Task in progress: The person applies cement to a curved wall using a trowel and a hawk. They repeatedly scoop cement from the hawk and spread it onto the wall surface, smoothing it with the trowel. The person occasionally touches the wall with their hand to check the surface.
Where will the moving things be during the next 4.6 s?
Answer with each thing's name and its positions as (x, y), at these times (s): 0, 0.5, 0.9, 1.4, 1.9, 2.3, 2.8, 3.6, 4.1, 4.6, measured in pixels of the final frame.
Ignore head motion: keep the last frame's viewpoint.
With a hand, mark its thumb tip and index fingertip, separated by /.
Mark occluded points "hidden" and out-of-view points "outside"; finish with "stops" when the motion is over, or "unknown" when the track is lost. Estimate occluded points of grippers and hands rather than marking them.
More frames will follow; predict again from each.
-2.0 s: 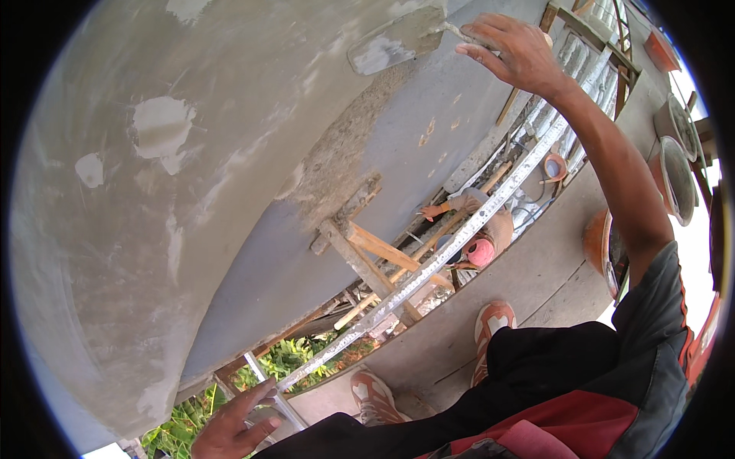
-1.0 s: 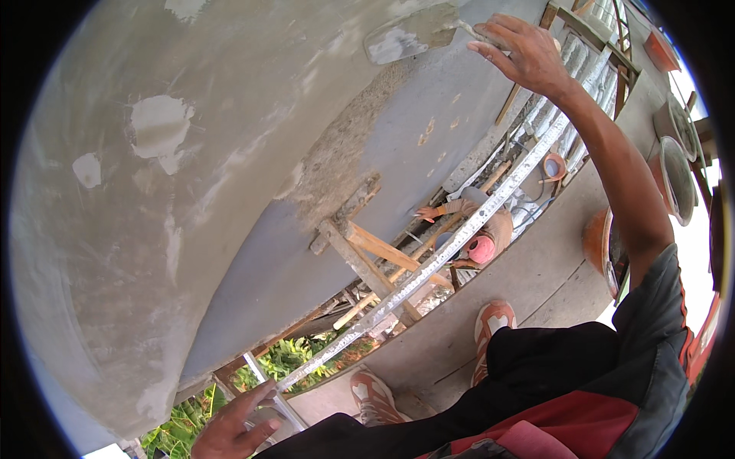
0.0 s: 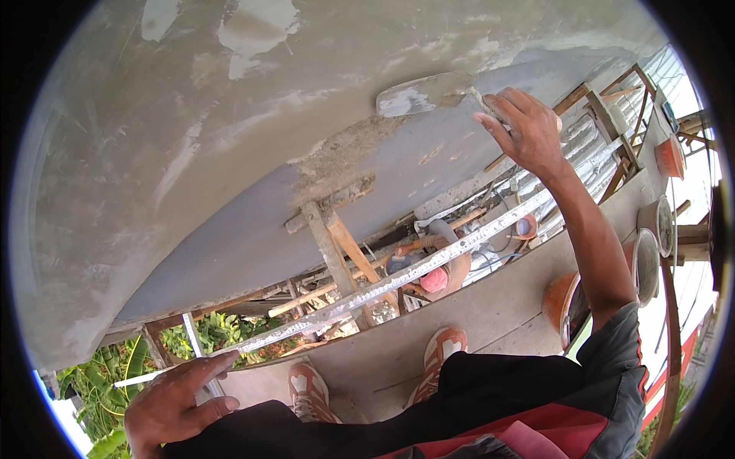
steel trowel with wooden handle: (448, 91) (423, 101) (484, 84) (586, 88) (587, 127) (562, 145) (553, 157) (506, 167) (506, 165) (511, 171)
left hand: (238, 408)/(227, 355) (234, 418)/(222, 365) (229, 420)/(219, 367) (226, 411)/(217, 362) (218, 396)/(213, 351) (226, 392)/(214, 344) (250, 405)/(238, 348) (270, 436)/(260, 381) (271, 436)/(264, 381) (254, 418)/(247, 363)
right hand: (484, 114)/(493, 96) (461, 127)/(470, 108) (510, 113)/(518, 98) (588, 116)/(585, 119) (572, 140)/(569, 146) (553, 160)/(548, 168) (547, 170)/(542, 177) (506, 174)/(504, 182) (506, 175)/(504, 183) (512, 190)/(508, 200)

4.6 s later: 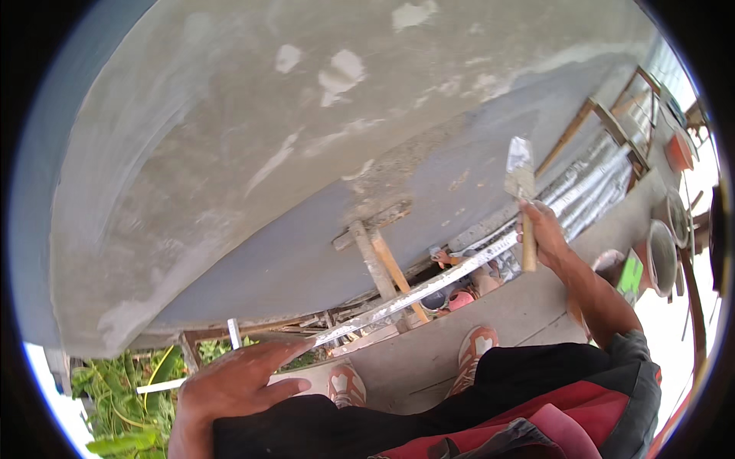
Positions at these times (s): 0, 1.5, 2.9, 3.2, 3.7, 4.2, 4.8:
steel trowel with wooden handle: (521, 186) (629, 349) (290, 260) (282, 255) (280, 246) (283, 244) (274, 247)
left hand: (305, 386)/(303, 340) (298, 328)/(304, 296) outside/(252, 458) outside/(231, 450) outside/(228, 447) outside/(227, 447) outside/(227, 450)
right hand: (523, 201)/(522, 212) (618, 372)/(616, 381) (302, 288)/(315, 269) (286, 284)/(296, 284) (288, 273)/(299, 277) stops

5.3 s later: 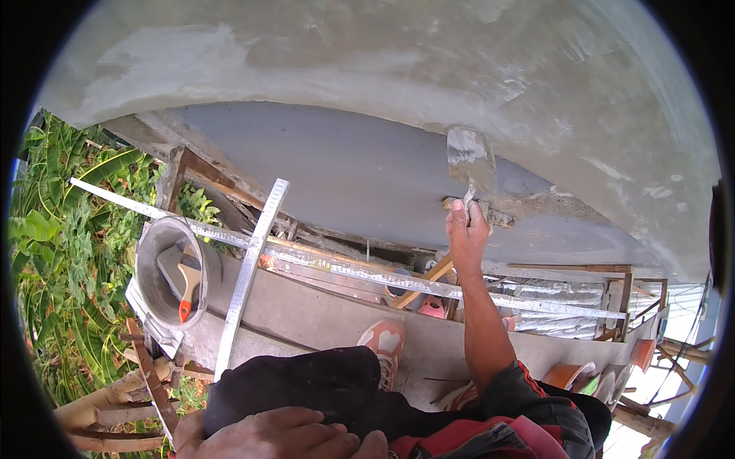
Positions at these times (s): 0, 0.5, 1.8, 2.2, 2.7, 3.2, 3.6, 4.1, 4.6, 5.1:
steel trowel with wooden handle: (472, 170) (482, 175) (471, 164) (465, 162) (468, 168) (442, 155) (428, 190) (507, 224) (522, 238) (514, 236)
left hand: outside/(375, 441) outside/(376, 439) outside/(376, 441) outside/(372, 443) outside/(371, 442) outside/(372, 443) outside/(380, 452) (385, 155)/(389, 134) (431, 170)/(439, 162) (453, 146)/(429, 159)
right hand: (450, 201)/(449, 213) (463, 199)/(458, 214) (446, 193)/(446, 205) (443, 190)/(442, 202) (447, 194)/(447, 208) (427, 188)/(433, 201) (424, 211)/(438, 209) (489, 247)/(492, 251) (503, 263)/(504, 262) (498, 261)/(499, 263)

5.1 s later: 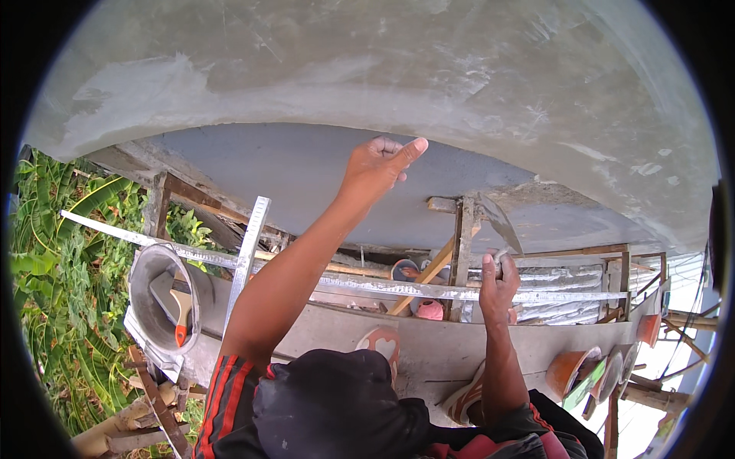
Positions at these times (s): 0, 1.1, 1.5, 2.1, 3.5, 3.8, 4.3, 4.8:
steel trowel with wooden handle: (501, 231) (504, 228) (503, 231) (496, 225) (475, 218) (473, 217) (451, 222) (426, 276)
left hand: (426, 146)/(404, 162) (378, 121)/(371, 142) (411, 128)/(397, 149) (351, 111)/(354, 133) (258, 134)/(264, 120) (239, 136)/(241, 123) (269, 142)/(269, 123) (294, 164)/(306, 151)
right hand: (486, 257)/(488, 259) (489, 256)/(489, 258) (485, 258)/(486, 259) (480, 252)/(480, 251) (460, 248)/(460, 248) (459, 248)/(457, 246) (443, 253)/(444, 251) (419, 297)/(425, 293)

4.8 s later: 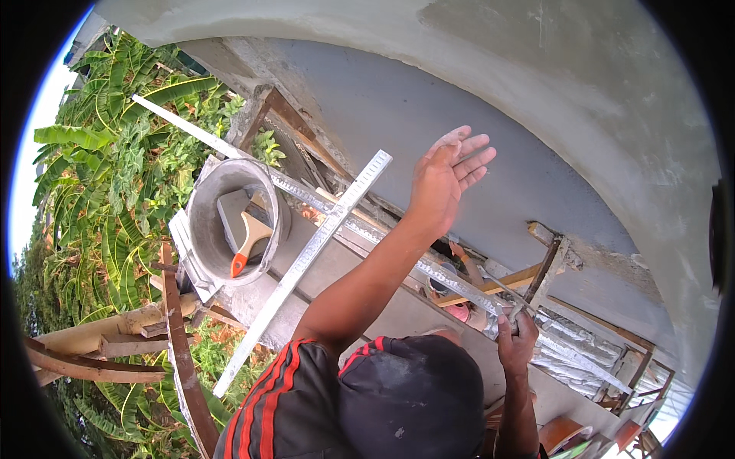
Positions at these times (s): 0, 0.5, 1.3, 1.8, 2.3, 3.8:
steel trowel with wooden handle: (514, 299) (529, 350) (563, 394) (566, 383) (579, 375) (568, 373)
left hand: (458, 140)/(465, 130) (431, 219)/(426, 228) (430, 374)/(431, 349) outside/(534, 409) (550, 404)/(580, 358) (549, 389)/(576, 331)
right hand: (501, 317)/(506, 314) (537, 376)/(547, 366) (574, 420)/(581, 413) (573, 408)/(580, 392) (580, 396)/(583, 387) (570, 393)/(575, 375)

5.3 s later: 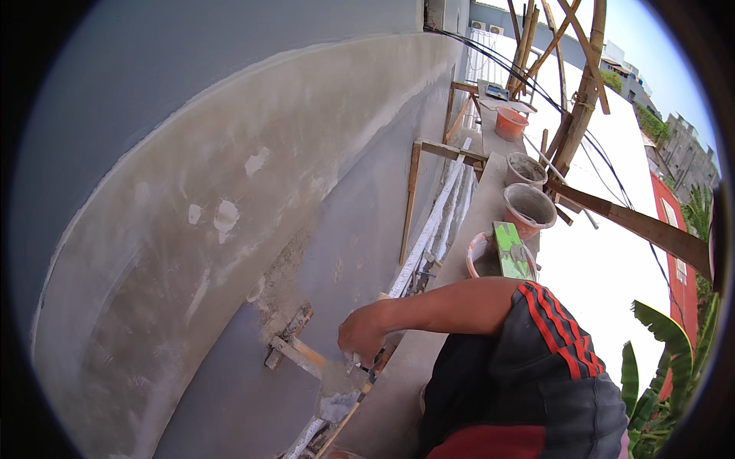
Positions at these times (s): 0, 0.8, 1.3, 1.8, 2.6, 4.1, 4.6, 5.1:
steel trowel with wooden handle: (342, 381) (338, 381) (345, 377) (357, 369) (358, 363) (365, 338) (356, 336) (268, 374)
right hand: (371, 368)/(361, 353) (367, 368)/(359, 356) (377, 365)/(366, 351) (384, 358)/(373, 343) (384, 349)/(375, 334) (388, 330)/(377, 317) (385, 326)/(373, 312) (314, 373)/(309, 349)

